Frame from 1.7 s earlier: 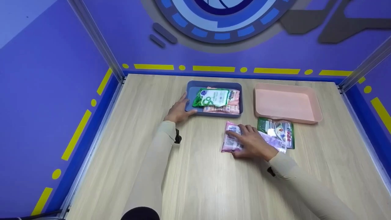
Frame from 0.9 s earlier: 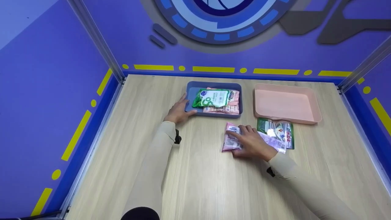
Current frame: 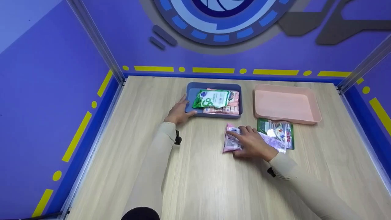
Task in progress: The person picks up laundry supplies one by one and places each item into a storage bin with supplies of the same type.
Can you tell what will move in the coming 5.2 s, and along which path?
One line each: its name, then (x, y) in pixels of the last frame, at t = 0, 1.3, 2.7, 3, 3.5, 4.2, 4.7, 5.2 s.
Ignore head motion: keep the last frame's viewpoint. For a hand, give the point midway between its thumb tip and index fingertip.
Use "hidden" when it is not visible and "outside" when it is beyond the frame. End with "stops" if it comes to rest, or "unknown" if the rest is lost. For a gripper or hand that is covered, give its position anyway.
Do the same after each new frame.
pink packet with barcode: (235, 139) (236, 139) (238, 136) (238, 136) (238, 134) (238, 131) (237, 127) (236, 126)
right hand: (232, 145) (232, 144) (235, 142) (235, 142) (235, 140) (235, 136) (235, 133) (234, 129)

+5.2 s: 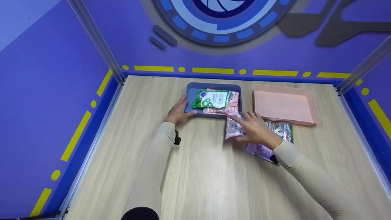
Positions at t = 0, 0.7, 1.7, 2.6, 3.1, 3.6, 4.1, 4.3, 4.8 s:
pink packet with barcode: (236, 126) (234, 122) (230, 114) (225, 106) (221, 101) (218, 98) (215, 95) (212, 95) (208, 95)
right hand: (233, 130) (232, 126) (228, 120) (222, 112) (219, 106) (217, 103) (213, 101) (211, 100) (207, 99)

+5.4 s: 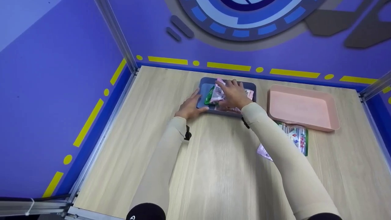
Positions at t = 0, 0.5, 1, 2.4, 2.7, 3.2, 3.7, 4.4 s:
left hand: (207, 103) (207, 103) (207, 103) (206, 103) (206, 102) (206, 102) (207, 102) (234, 103)

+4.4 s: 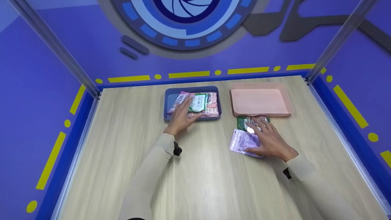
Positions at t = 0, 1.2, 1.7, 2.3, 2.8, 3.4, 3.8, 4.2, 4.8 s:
left hand: (199, 108) (233, 107) (238, 108) stops
right hand: (248, 139) (250, 147) stops

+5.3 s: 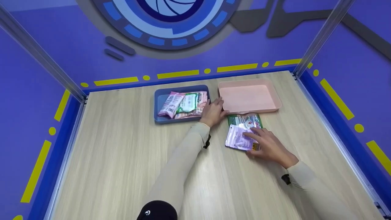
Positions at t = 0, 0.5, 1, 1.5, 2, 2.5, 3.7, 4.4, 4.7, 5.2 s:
light purple pouch: (243, 138) (245, 136) (247, 133) (248, 131) (250, 128) (251, 126) (253, 122) (254, 115) (254, 112) (253, 107)
right hand: (247, 145) (251, 142) (252, 141) (253, 138) (256, 136) (257, 134) (258, 128) (259, 122) (260, 118) (258, 113)

